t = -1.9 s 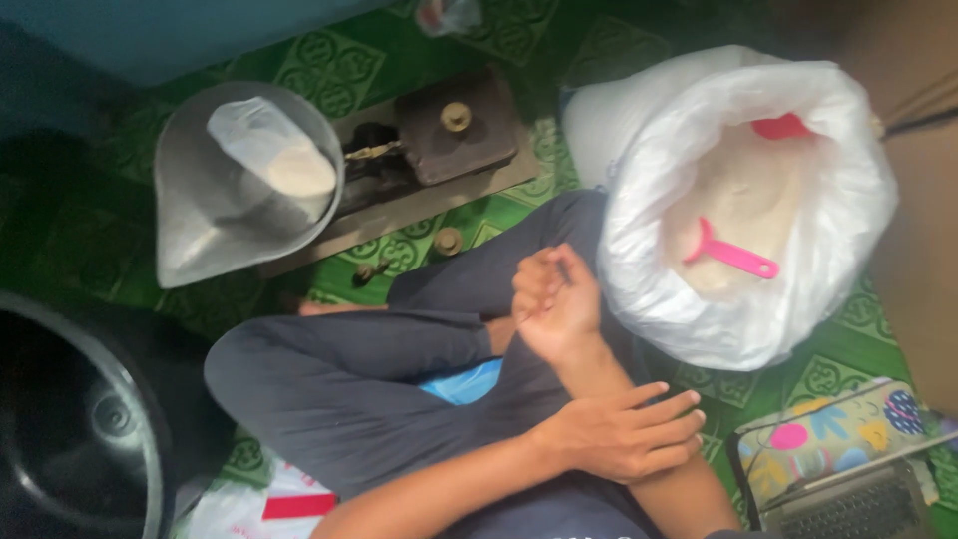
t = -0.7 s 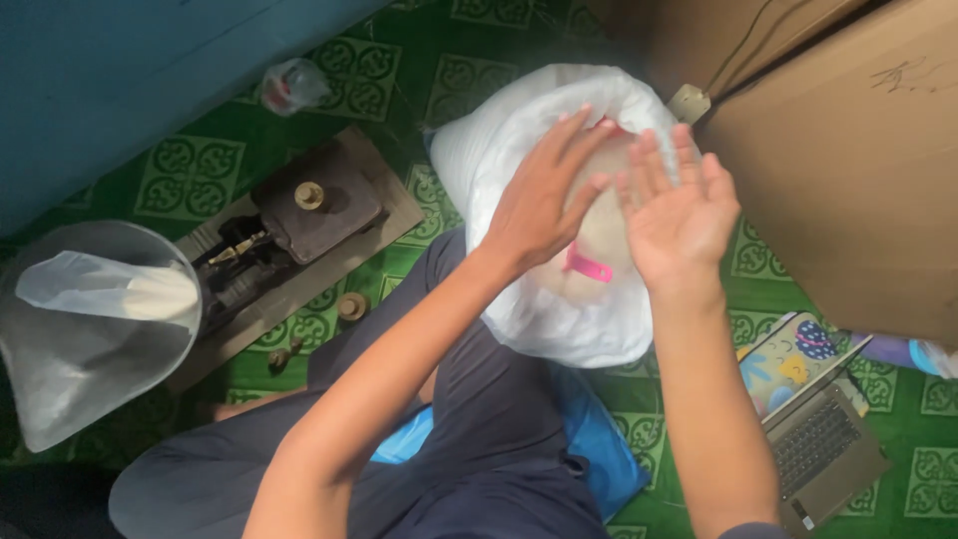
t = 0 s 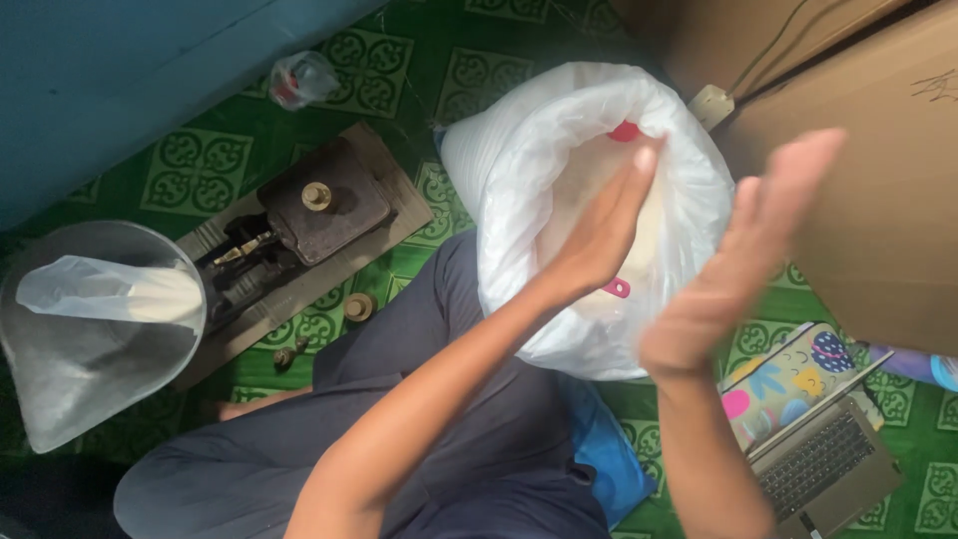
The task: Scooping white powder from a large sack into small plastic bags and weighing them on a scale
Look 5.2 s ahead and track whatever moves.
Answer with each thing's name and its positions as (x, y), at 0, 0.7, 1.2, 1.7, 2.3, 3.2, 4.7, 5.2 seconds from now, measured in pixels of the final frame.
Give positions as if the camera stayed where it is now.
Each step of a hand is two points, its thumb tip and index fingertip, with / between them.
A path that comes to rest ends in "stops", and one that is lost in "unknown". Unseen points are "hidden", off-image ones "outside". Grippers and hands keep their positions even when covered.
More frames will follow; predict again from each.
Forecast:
pink plastic spoon: (615, 286) (615, 286) (583, 268) (621, 224) (602, 227) (576, 215) (618, 251) (591, 262)
left hand: (646, 159)/(678, 136) (447, 345)/(451, 337) (535, 471)/(500, 401) stops
right hand: (724, 251)/(787, 190) (615, 254)/(607, 252) (583, 273)/(610, 287) (645, 267)/(642, 267) (647, 291)/(626, 264) (599, 270)/(582, 233) (636, 294)/(646, 272) (623, 305)/(634, 281)

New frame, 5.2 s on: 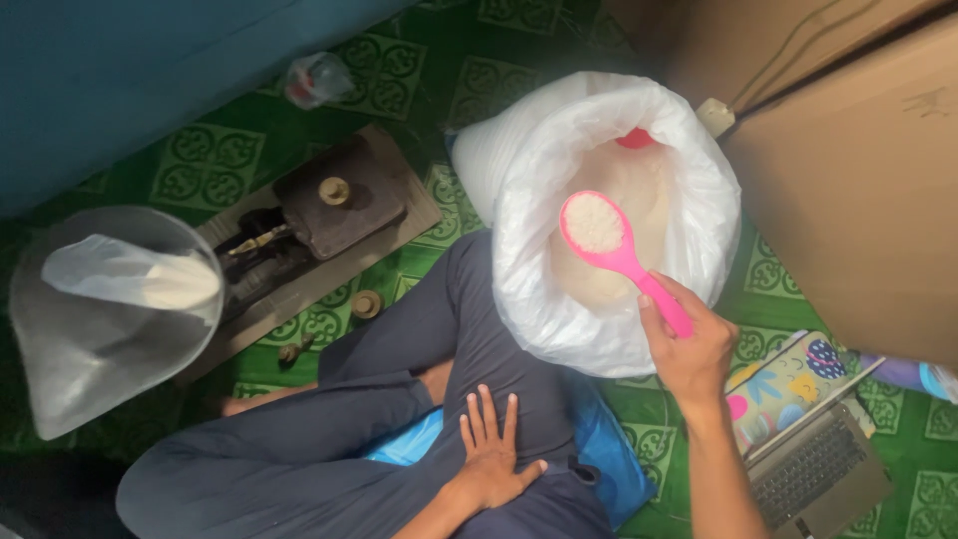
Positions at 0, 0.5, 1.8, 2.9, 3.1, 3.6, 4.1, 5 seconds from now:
pink plastic spoon: (618, 255) (473, 288) (228, 288) (117, 274) (109, 272) (139, 284) (84, 294) (638, 271)
small clear plastic bag of white powder: (133, 274) (133, 274) (148, 267) (144, 291) stops
left hand: (546, 462)/(512, 395) (528, 481)/(507, 401) (91, 325)/(108, 318) (71, 422)/(52, 400) (137, 475)/(122, 459) (221, 489)/(209, 474) (220, 489)/(204, 475) (233, 471)/(218, 478)
right hand: (646, 299)/(656, 276) (516, 328)/(517, 298) (247, 313)/(248, 285) (117, 279)/(120, 252) (104, 280)/(110, 252) (185, 324)/(155, 294) (125, 319)/(81, 298) (663, 291)/(655, 267)

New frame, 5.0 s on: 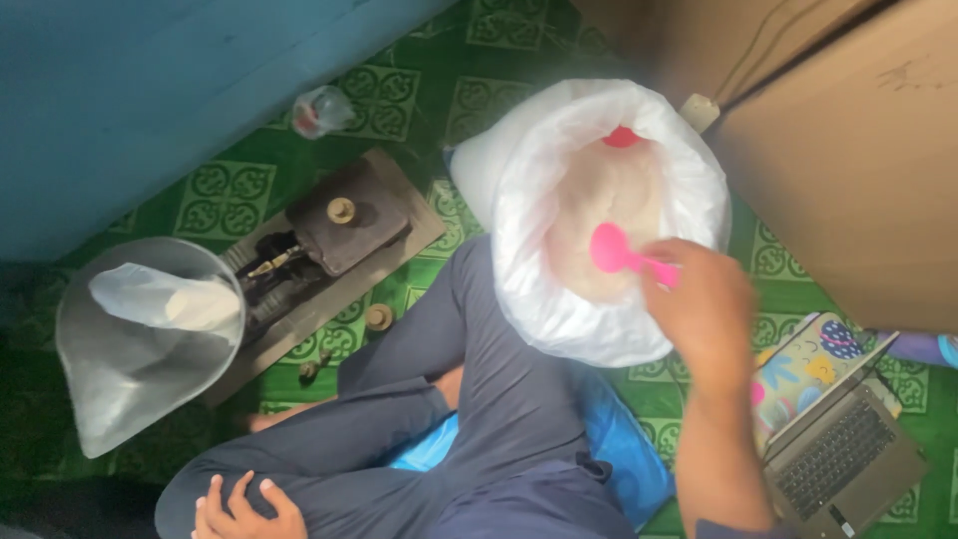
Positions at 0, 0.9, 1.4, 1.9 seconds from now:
pink plastic spoon: (627, 256) (582, 249) stops
right hand: (650, 271)/(643, 250) (394, 357)/(413, 298) (116, 297)/(116, 267) (92, 307)/(102, 308)

